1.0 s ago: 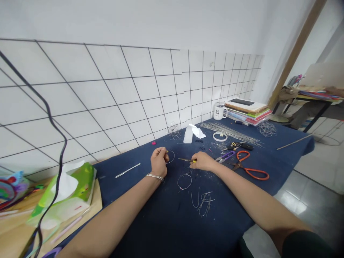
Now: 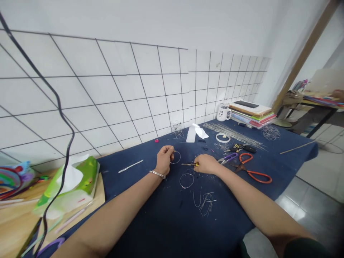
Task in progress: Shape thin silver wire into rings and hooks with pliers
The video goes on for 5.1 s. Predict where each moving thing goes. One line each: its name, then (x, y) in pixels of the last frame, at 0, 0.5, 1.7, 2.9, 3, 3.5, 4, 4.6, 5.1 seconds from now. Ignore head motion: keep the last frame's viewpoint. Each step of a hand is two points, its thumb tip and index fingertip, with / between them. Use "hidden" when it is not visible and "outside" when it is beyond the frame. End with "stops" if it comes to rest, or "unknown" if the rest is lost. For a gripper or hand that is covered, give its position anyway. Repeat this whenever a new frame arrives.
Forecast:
yellow-handled pliers: (194, 165) (194, 159) (195, 155) (196, 152) (196, 152) (198, 152) (194, 158) (194, 158) (196, 154)
thin silver wire ring: (175, 157) (175, 157) (184, 169) (186, 166) (186, 167) (187, 167) (186, 167) (186, 167) (188, 164)
left hand: (173, 148)/(173, 150) (173, 148)/(174, 150) (187, 156)/(188, 160) (185, 154)/(188, 157) (185, 154)/(188, 157) (185, 155)/(188, 158) (186, 155)/(187, 160) (186, 155)/(188, 160) (188, 157)/(189, 157)
right hand: (196, 169)/(197, 166) (195, 165)/(196, 165) (193, 158)/(196, 160) (195, 157)/(198, 160) (195, 157)/(198, 159) (197, 157)/(198, 159) (193, 164)/(194, 165) (193, 165)/(192, 166) (195, 160)/(194, 161)

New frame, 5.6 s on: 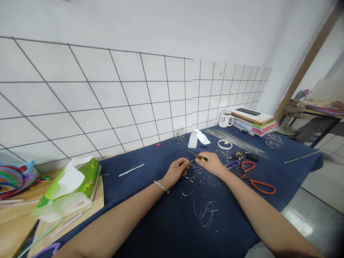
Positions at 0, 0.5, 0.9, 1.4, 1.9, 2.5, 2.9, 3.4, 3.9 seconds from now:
yellow-handled pliers: (199, 157) (195, 162) (196, 161) (195, 165) (198, 160) (199, 158) (198, 159) (198, 158) (201, 161)
left hand: (189, 162)/(189, 166) (189, 162)/(188, 168) (188, 162)/(188, 167) (188, 163)/(189, 167) (191, 166)/(191, 167) (191, 166)/(190, 169) (190, 169)/(193, 168) (192, 168)/(192, 169) (189, 163)/(189, 166)

